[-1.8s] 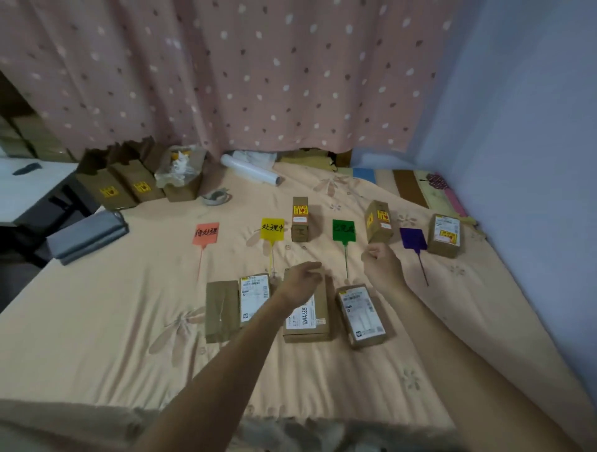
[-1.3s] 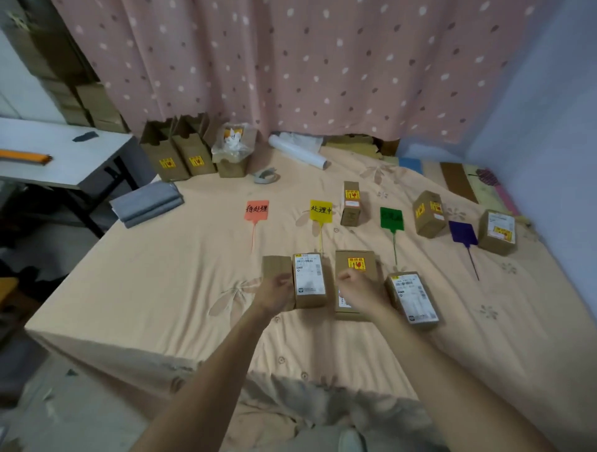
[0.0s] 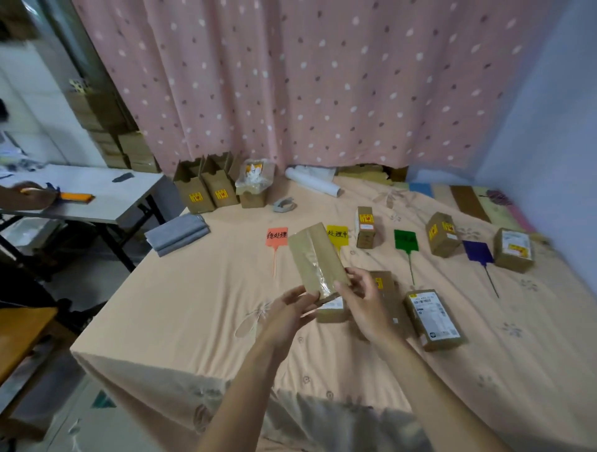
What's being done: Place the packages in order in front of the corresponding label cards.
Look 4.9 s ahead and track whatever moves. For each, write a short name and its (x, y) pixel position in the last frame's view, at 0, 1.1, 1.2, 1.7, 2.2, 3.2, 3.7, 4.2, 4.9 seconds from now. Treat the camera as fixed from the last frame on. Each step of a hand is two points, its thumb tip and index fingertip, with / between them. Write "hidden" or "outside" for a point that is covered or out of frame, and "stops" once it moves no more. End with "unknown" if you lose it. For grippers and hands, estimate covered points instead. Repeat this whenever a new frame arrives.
brown box with clear tape: (318, 262) (409, 242) (409, 243) (398, 263) (360, 282) (372, 241) (368, 250) (368, 250) (369, 255)
left hand: (318, 296)/(316, 290) (414, 257)/(416, 249) (411, 256)/(415, 248) (396, 275)/(392, 265) (355, 298)/(369, 292) (363, 253)/(363, 241) (360, 261)/(360, 255) (359, 259)/(357, 256) (351, 285)/(357, 285)
right hand: (334, 283)/(341, 272) (406, 286)/(438, 253) (405, 290)/(438, 253) (389, 308)/(419, 273) (350, 316)/(378, 288) (371, 260)/(380, 244) (367, 264)/(374, 261) (371, 262)/(375, 256) (383, 282)/(390, 278)

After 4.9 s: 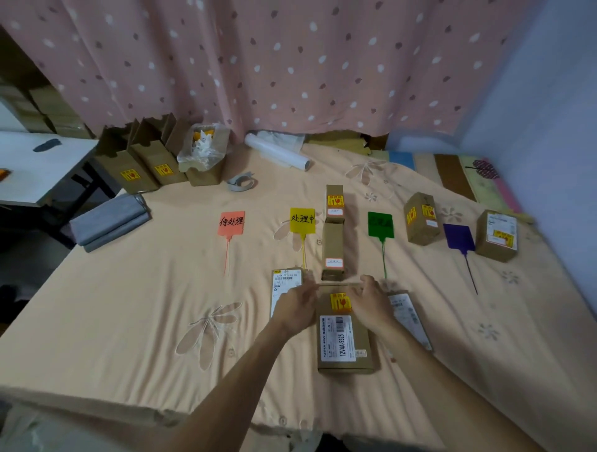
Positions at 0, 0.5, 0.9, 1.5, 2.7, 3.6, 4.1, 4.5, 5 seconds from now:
large flat box with yellow sticker: (343, 329) (343, 329) (343, 329) (349, 340) (402, 263) (381, 257) (384, 295) (479, 308) (545, 294)
left hand: (310, 294)/(319, 291) (303, 366)/(305, 352) (310, 377)/(302, 358) (325, 375)/(324, 374) (488, 396)/(406, 349) (371, 334)/(353, 283) (375, 348)/(396, 352) (489, 340)/(503, 350) (586, 316)/(570, 298)
right hand: (349, 286)/(358, 279) (359, 364)/(362, 346) (366, 377)/(362, 367) (375, 368)/(377, 370) (435, 328)/(396, 316) (376, 392)/(433, 337) (380, 388)/(426, 342) (483, 365)/(518, 330) (544, 330)/(571, 302)

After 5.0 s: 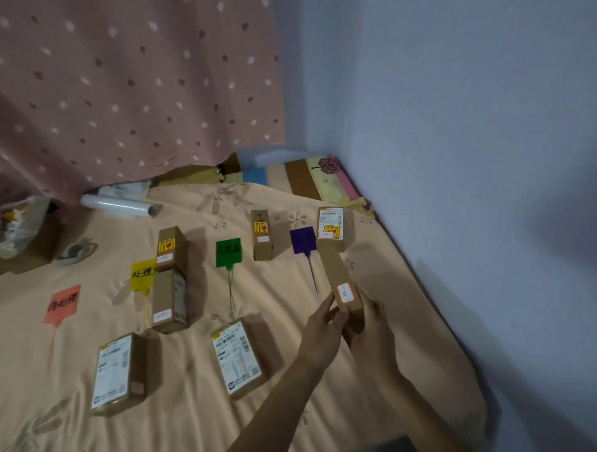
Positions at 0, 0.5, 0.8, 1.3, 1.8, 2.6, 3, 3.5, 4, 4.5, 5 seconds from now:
large flat box with yellow sticker: (340, 284) (343, 273) (343, 269) (347, 258) (344, 263) stops
small box with white shipping label: (118, 374) (118, 374) (118, 374) (118, 374) (118, 374) (118, 374) (118, 374) (120, 376) (85, 394) outside outside
left hand: (347, 304)/(343, 287) (348, 293)/(342, 276) (348, 291)/(343, 273) (350, 285)/(340, 273) (294, 315)/(296, 311) (86, 441)/(95, 441) (70, 428)/(78, 416) (99, 417)/(106, 403) outside outside outside
right hand: (337, 323)/(351, 288) (340, 306)/(354, 277) (341, 306)/(358, 274) (346, 292)/(363, 265) (329, 317)/(352, 283) (152, 432)/(184, 381) (132, 421)/(145, 415) (125, 402)/(129, 401) (81, 438)/(99, 427) outside outside

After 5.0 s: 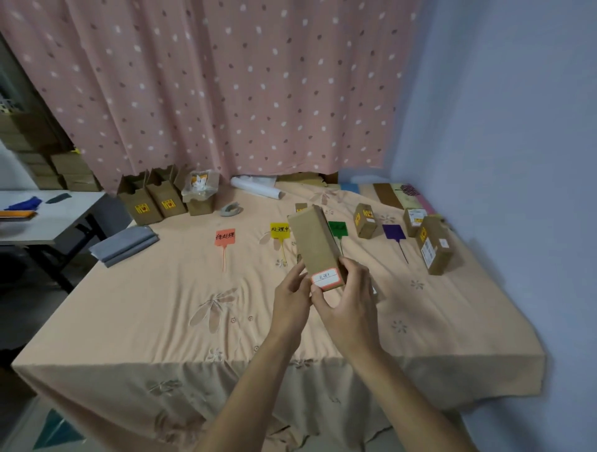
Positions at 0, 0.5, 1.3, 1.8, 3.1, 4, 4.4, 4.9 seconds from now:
small box with white shipping label: (316, 248) (318, 250) (299, 286) (308, 271) (306, 266) stops
labelled box with black handwriting: (375, 291) (375, 291) (375, 291) (375, 291) (356, 283) (334, 258) (330, 249) (332, 251)
left hand: (311, 281)/(318, 259) (310, 283)/(312, 261) (288, 302)/(299, 296) (301, 279)/(308, 284) (345, 302)/(347, 299) (331, 272)/(321, 268) (361, 279)/(318, 254) (368, 284)/(320, 258)
right hand: (315, 288)/(339, 261) (315, 288)/(340, 266) (294, 310)/(310, 296) (312, 286)/(312, 283) (369, 289)/(366, 287) (348, 284)/(344, 269) (342, 282)/(319, 274) (346, 284)/(322, 274)

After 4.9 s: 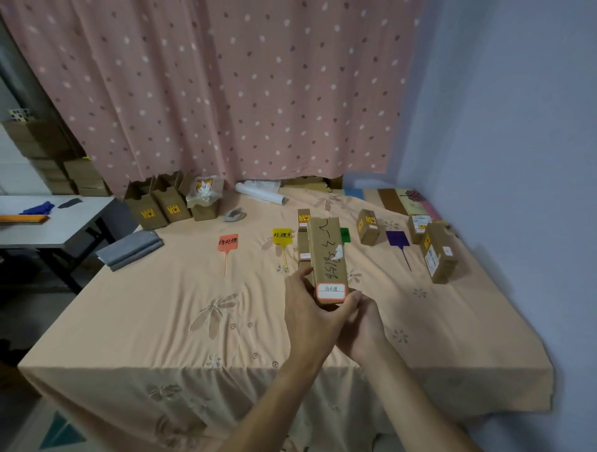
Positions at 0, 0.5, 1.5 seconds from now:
labelled box with black handwriting: (327, 260) (269, 260) (225, 246)
left hand: (362, 294)/(314, 267) (290, 288)/(257, 272) (233, 258)/(217, 255)
right hand: (341, 293)/(317, 283) (288, 289)/(269, 282) (232, 249)/(226, 249)

